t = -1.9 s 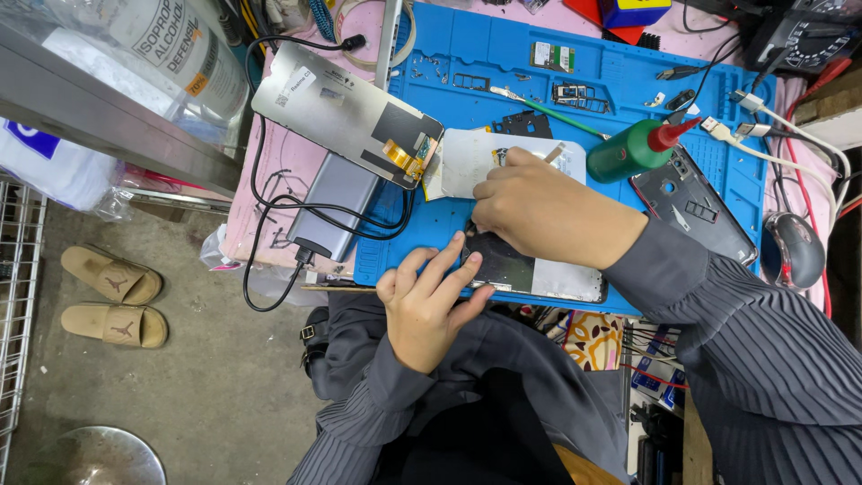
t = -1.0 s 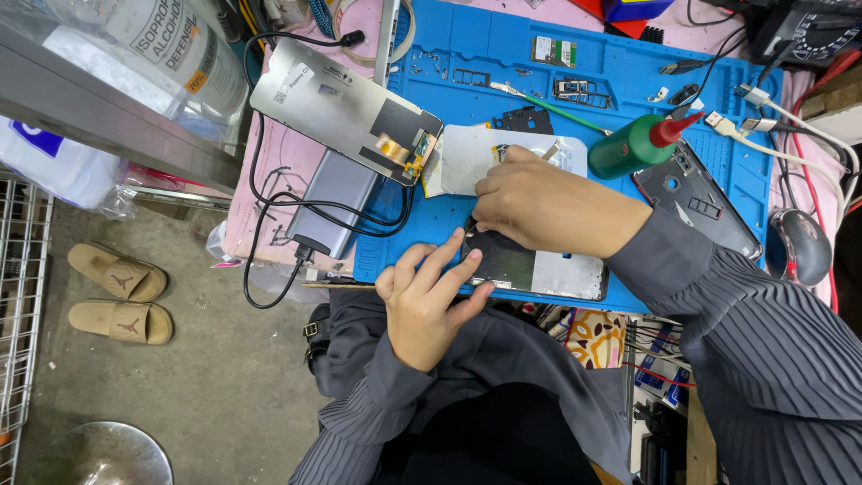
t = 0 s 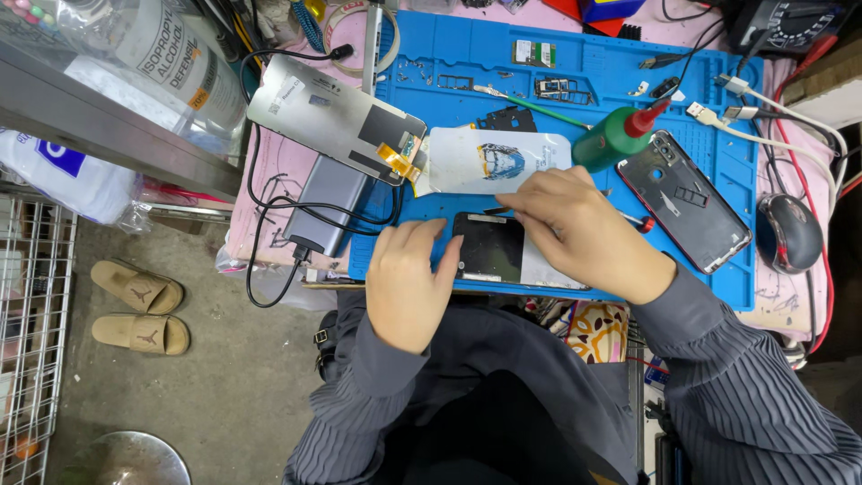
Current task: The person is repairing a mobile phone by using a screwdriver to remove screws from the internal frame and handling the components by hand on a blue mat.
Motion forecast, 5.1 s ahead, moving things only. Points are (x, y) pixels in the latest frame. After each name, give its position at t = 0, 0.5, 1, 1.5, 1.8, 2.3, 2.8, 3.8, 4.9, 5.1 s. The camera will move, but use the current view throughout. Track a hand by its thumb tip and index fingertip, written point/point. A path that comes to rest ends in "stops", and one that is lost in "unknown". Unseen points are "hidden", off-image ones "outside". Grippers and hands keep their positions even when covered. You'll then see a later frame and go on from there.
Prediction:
green-handled metal pry tool: (545, 202) (551, 238) (509, 188) (497, 180) (495, 175) (493, 178) (521, 185) (533, 250) (512, 259) (504, 261)
left hand: (456, 240)/(442, 223) (430, 226)/(422, 231) (467, 252)/(448, 222) (467, 250)/(447, 218) (468, 249)/(446, 217) (469, 250)/(446, 218) (466, 249)/(445, 218) (432, 248)/(427, 240) (469, 274)/(459, 256) (470, 274)/(461, 254)
right hand: (522, 222)/(501, 199) (529, 246)/(505, 225) (491, 214)/(472, 208) (485, 214)/(463, 210) (481, 213)/(462, 208) (483, 216)/(459, 212) (493, 208)/(477, 197) (503, 253)/(487, 237) (486, 248)/(477, 226) (484, 256)/(473, 227)

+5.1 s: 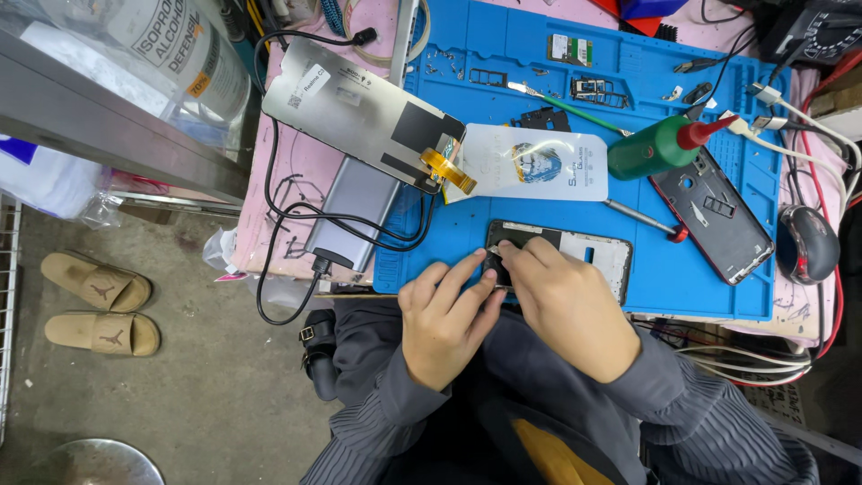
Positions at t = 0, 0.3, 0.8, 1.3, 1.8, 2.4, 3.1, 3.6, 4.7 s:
black and silver phone frame: (556, 264) (557, 263) (556, 260) (557, 261) (556, 262) (557, 263) (555, 266) (552, 266) (573, 277)
green-handled metal pry tool: (537, 283) (536, 283) (535, 279) (534, 281) (554, 212) (554, 209) (553, 212) (558, 227) (686, 330)
left hand: (498, 294)/(491, 274) (498, 292)/(491, 272) (498, 291)/(491, 271) (498, 293)/(491, 272) (499, 292)/(489, 273) (499, 293)/(491, 275) (498, 293)/(489, 275) (497, 296)/(488, 274) (574, 324)/(590, 269)
right hand: (516, 276)/(504, 246) (515, 274)/(504, 245) (513, 272)/(502, 242) (514, 270)/(502, 238) (523, 230)/(507, 220) (526, 234)/(507, 224) (523, 231)/(504, 220) (537, 241)/(520, 230) (663, 312)/(661, 285)

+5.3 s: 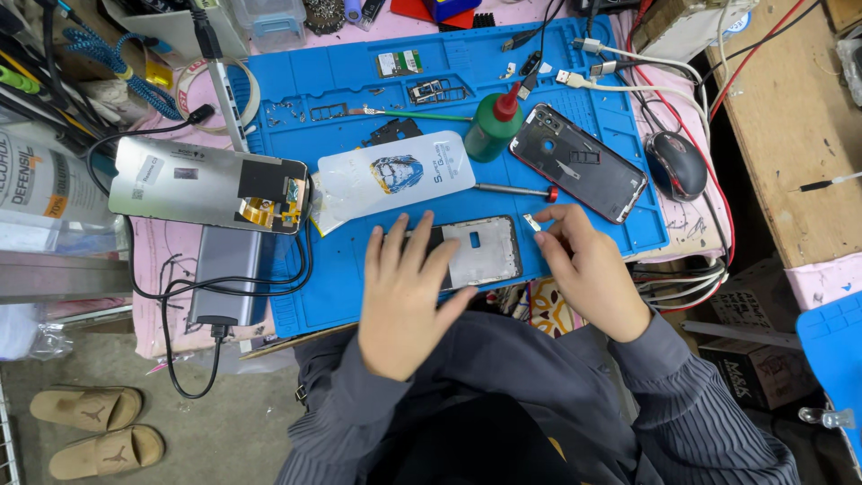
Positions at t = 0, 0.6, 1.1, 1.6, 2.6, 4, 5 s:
black and silver phone frame: (454, 255) (445, 238) (438, 246) stops
green-handled metal pry tool: (563, 252) (557, 257) (549, 252) (542, 252) (543, 253) (544, 268) (543, 268)
left hand: (470, 290)/(455, 245) (461, 280)/(438, 238) (500, 290)/(502, 221) stops
right hand: (536, 241)/(540, 216) (531, 250)/(528, 222) (529, 243)/(514, 212) (525, 247)/(509, 216) (522, 247)/(512, 221) (530, 255)/(518, 216) (529, 260)/(517, 214)

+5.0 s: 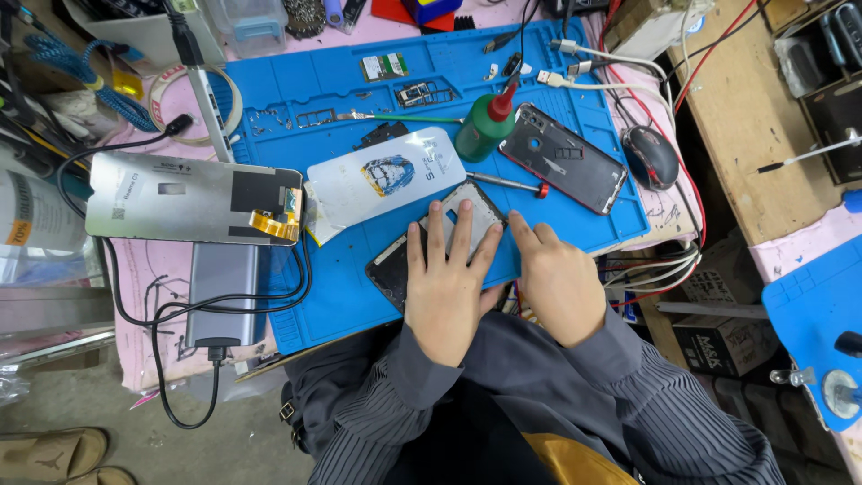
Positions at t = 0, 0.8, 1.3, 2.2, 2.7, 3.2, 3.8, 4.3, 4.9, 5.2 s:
green-handled metal pry tool: (541, 259) (532, 245) (540, 257) (562, 244) (553, 240) (534, 263) (534, 262) (531, 259) stops
right hand: (527, 252)/(513, 208) (519, 242)/(506, 200) (524, 253)/(513, 204) (570, 238)/(547, 210) (526, 232)/(523, 211) (513, 247)/(511, 231) (510, 245)/(512, 230) (508, 243)/(508, 227) stops

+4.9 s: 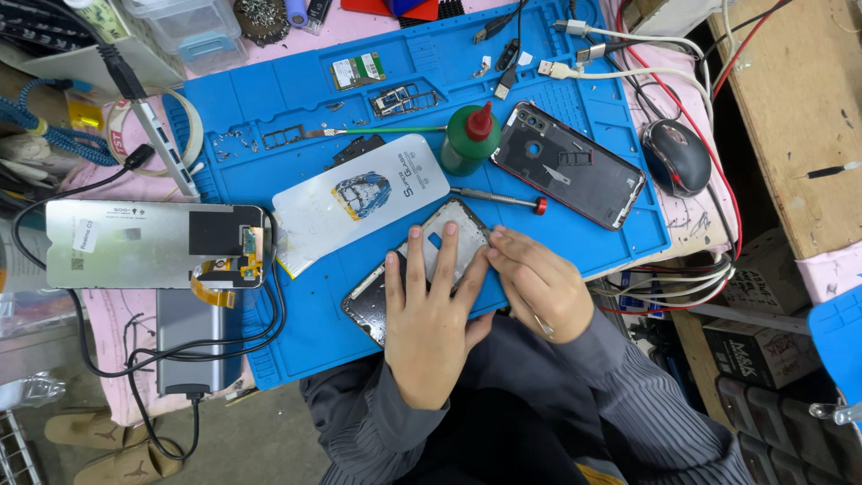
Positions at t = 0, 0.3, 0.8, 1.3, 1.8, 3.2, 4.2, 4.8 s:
green-handled metal pry tool: (523, 287) (526, 287) (513, 272) (519, 280) (518, 279) (501, 263) (511, 272) (522, 275)
right hand: (501, 268)/(498, 253) (500, 264)/(497, 251) (495, 259)/(489, 241) (494, 259)/(486, 243) (496, 262)/(492, 246) (483, 251)/(477, 234) (487, 253)/(482, 238) (494, 247)/(487, 232)

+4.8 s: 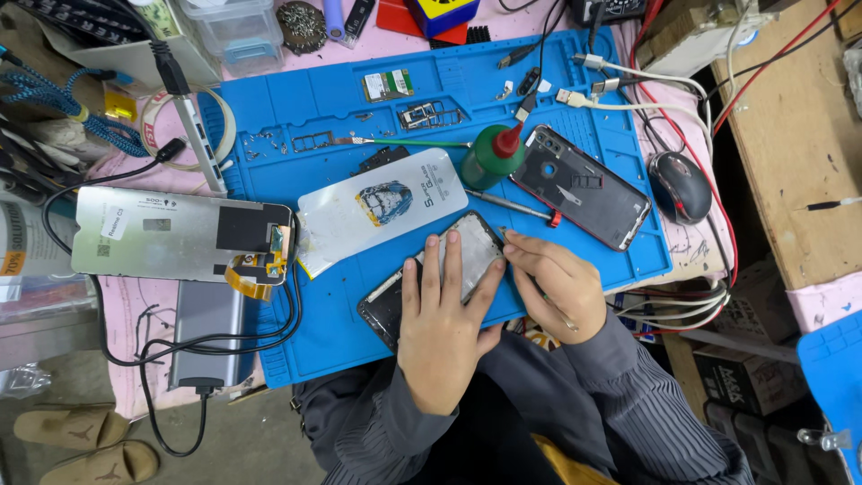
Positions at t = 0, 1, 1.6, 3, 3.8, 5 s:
green-handled metal pry tool: (539, 286) (587, 306) (529, 286) (515, 269) (518, 274) (538, 274)
left hand: (499, 323)/(499, 254) (436, 291)/(411, 278) (503, 326)/(491, 269) (489, 325)/(486, 275) stops
right hand: (513, 257)/(508, 242) (551, 303)/(548, 294) (507, 269)/(505, 251) (497, 256)/(492, 241) (499, 260)/(494, 244) (510, 264)/(522, 252)

